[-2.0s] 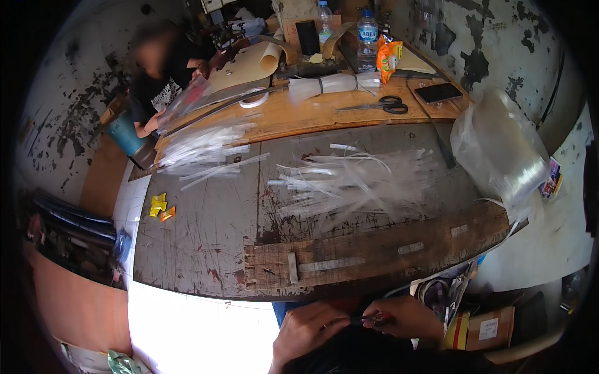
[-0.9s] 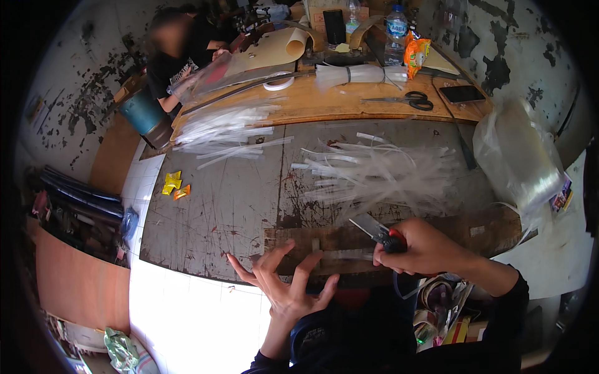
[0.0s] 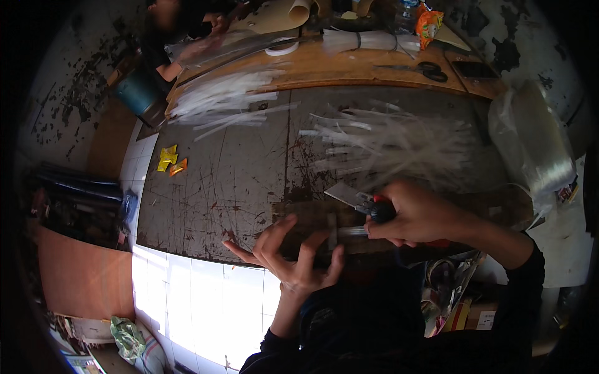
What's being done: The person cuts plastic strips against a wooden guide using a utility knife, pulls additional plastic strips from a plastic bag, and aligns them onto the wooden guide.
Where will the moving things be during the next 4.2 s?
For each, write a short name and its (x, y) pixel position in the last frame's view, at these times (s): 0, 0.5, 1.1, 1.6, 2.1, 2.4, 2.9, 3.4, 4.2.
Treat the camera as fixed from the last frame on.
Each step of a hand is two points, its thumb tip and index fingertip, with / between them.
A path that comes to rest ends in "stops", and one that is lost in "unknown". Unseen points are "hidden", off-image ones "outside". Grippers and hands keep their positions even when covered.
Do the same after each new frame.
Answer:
red and black utility knife: (376, 207) (375, 208) (370, 209) (504, 194) (522, 195) (518, 193) (519, 195) (516, 194) (514, 199)
clear plastic strip piece: (352, 231) (352, 232) (357, 233) (424, 225) (431, 229) (423, 227) stops
left hand: (335, 243)/(319, 240) (338, 243)/(321, 237) (358, 261)/(349, 240) (351, 260)/(355, 237) (334, 258)/(351, 236) (333, 255)/(345, 234) (337, 259)/(347, 237) (341, 258)/(337, 236) (346, 257)/(339, 235)
right hand: (369, 236)/(375, 233) (373, 233)/(392, 239) (369, 233)/(389, 240) (491, 214)/(498, 212) (509, 213)/(514, 213) (506, 209)/(513, 208) (508, 211)/(516, 211) (505, 210)/(514, 210) (509, 214)/(507, 208)

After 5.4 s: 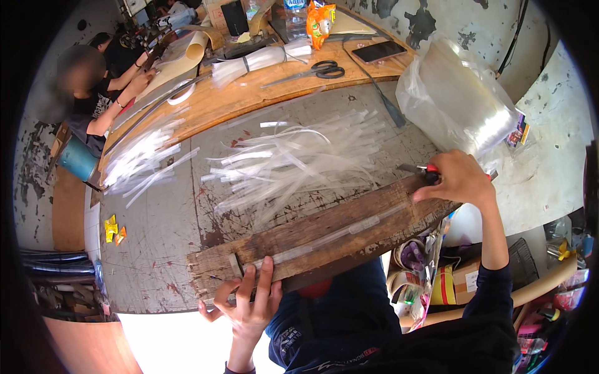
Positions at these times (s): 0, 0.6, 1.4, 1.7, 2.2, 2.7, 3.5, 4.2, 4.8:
red and black utility knife: (430, 172) (431, 239) (423, 239) (424, 240) (436, 228) (424, 225) (413, 120) (460, 198) (283, 232)
clear plastic strip piece: (339, 235) (328, 245) (324, 252) (326, 257) (327, 252) (321, 244) (279, 174) hidden hidden
clear plastic strip piece: hidden hidden hidden hidden hidden (445, 191) (447, 216) (439, 224) (252, 270)
left hand: (273, 281)/(266, 262) (400, 247)/(405, 215) (392, 231)/(403, 212) (395, 233)/(405, 216) (392, 232)/(405, 210) (389, 253)/(399, 235) (263, 202)/(268, 189) (270, 271)/(256, 258) (258, 275)/(240, 271)
right hand: (420, 192)/(451, 172) (421, 253)/(436, 234) (414, 249)/(433, 240) (416, 250)/(434, 243) (422, 241)/(436, 232) (406, 243)/(408, 230) (394, 135)/(392, 126) (435, 205)/(439, 204) (279, 261)/(294, 256)

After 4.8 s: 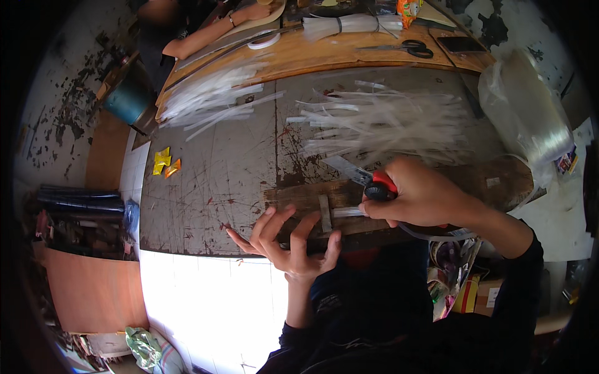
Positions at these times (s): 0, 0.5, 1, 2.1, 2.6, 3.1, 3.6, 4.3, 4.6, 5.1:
red and black utility knife: (374, 184) (369, 185) (367, 185) (495, 176) (515, 170) (512, 167) (510, 170) (508, 170) (509, 165) (491, 215)
clear plastic strip piece: (350, 212) (343, 211) (343, 213) (419, 203) (434, 198) (438, 195) (436, 192) (427, 205) (417, 206) (423, 199)
left hand: (336, 226)/(314, 220) (336, 224)/(318, 221) (335, 228)/(316, 222) (364, 253)/(338, 219) (357, 251)/(329, 217) (353, 253)/(326, 215) (363, 251)/(327, 218) (472, 224)/(483, 188) (460, 231)/(471, 191) (461, 213)/(470, 193)
right hand: (366, 213)/(378, 211) (361, 212)/(373, 212) (359, 212)/(373, 210) (477, 198)/(489, 195) (503, 187)/(511, 186) (502, 185)/(513, 185) (501, 189)/(515, 182) (500, 190)/(513, 174) (501, 186)/(513, 170) (484, 225)/(497, 212)

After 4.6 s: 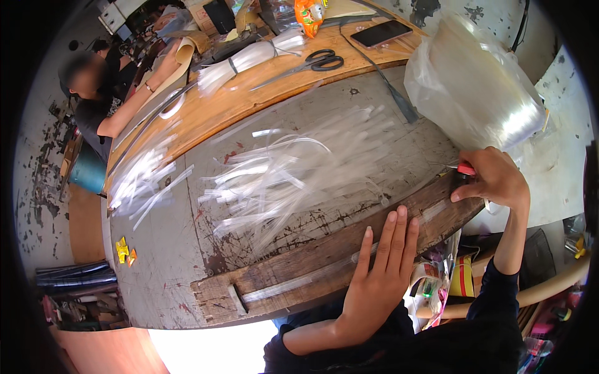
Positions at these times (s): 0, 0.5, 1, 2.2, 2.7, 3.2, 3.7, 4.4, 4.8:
red and black utility knife: (464, 169) (446, 238) (439, 252) (433, 237) (459, 220) (456, 204) (456, 200) (386, 266) (450, 272)
clear plastic strip piece: (337, 266) (336, 264) (336, 268) (337, 264) (332, 255) (403, 199) (369, 191) (352, 276) (208, 328)
long clear plastic strip from roll: hidden hidden hidden hidden (474, 166) (474, 166) (476, 165) (470, 222) (466, 207)
left hand: (410, 264)/(413, 222) (404, 249)/(412, 225) (407, 251)/(414, 227) (407, 248)/(413, 224) (416, 247)/(424, 221) (368, 206)/(373, 197) (312, 198)/(313, 190) (334, 280)/(330, 277) (195, 325)/(197, 319)
right hand: (456, 198)/(471, 173) (437, 253)/(453, 232) (429, 267)/(445, 250) (429, 250)/(446, 239) (444, 234)/(453, 212) (446, 220)/(442, 207) (443, 210)/(442, 196) (366, 286)/(371, 265) (416, 298)/(422, 289)

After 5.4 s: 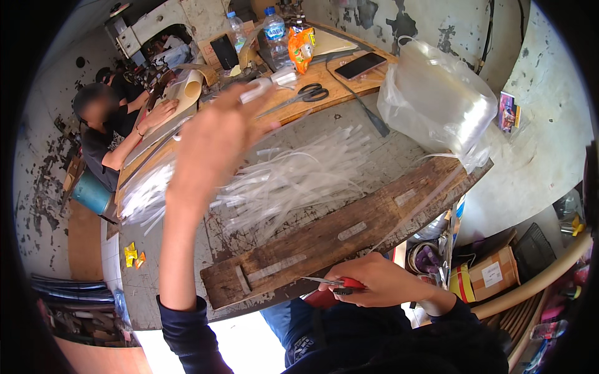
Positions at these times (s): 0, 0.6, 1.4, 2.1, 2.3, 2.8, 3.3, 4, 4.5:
red and black utility knife: (344, 284) (422, 237) (412, 221) (421, 158) (416, 160) (420, 196) (377, 219) (379, 206) (325, 177)
wooden guide board: (343, 237) (343, 237) (331, 241) stops
long clear plastic strip from roll: (421, 206) (446, 188) (440, 181) (416, 206) (414, 205) (392, 217) (353, 231) (335, 235) (335, 235)
left hand: (264, 127)/(265, 98) (261, 308)/(252, 290) (254, 301)/(215, 265) (308, 304)/(298, 292) (385, 263)/(386, 245) (373, 239)/(376, 221) (344, 242)/(339, 232) (307, 252)/(299, 248) (278, 278)/(270, 274)
right hand: (338, 296)/(326, 281) (412, 243)/(398, 225) (414, 230)/(401, 215) (427, 169)/(427, 159) (419, 169)/(420, 159) (421, 207)/(409, 193) (383, 230)/(370, 212) (377, 218)/(367, 201) (337, 180)/(331, 170)

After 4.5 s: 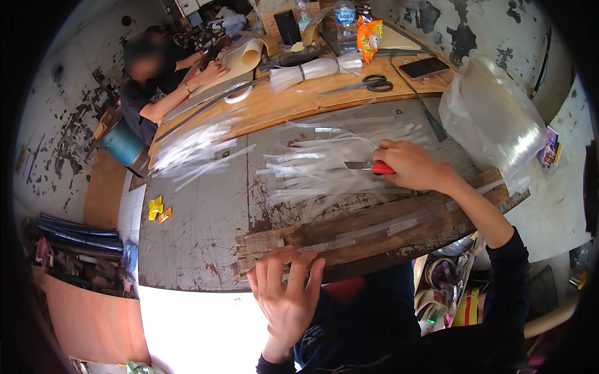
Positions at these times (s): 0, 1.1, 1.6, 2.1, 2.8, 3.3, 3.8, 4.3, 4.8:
red and black utility knife: (376, 167) (441, 188) (467, 210) (453, 218) (461, 246) (457, 189) (444, 188) (458, 204) (459, 198)
long clear plastic strip from roll: (388, 225) (387, 212) (413, 237) (392, 244) (402, 254) (421, 243) (400, 228) (401, 227) (392, 232)
left hand: (315, 261)/(309, 255) (366, 273)/(357, 256) (357, 263)/(364, 240) (351, 284)/(353, 269) (356, 286)/(357, 274) (357, 291)/(357, 279) (376, 266)/(381, 253) (349, 278)/(358, 274) (362, 270)/(364, 254)
right hand: (388, 173)/(383, 162) (417, 226)/(423, 196) (447, 236)/(453, 214) (437, 231)/(444, 219) (457, 259)/(438, 222) (446, 210)/(424, 175) (428, 231)/(404, 201) (444, 223)/(445, 214) (443, 218)/(440, 209)

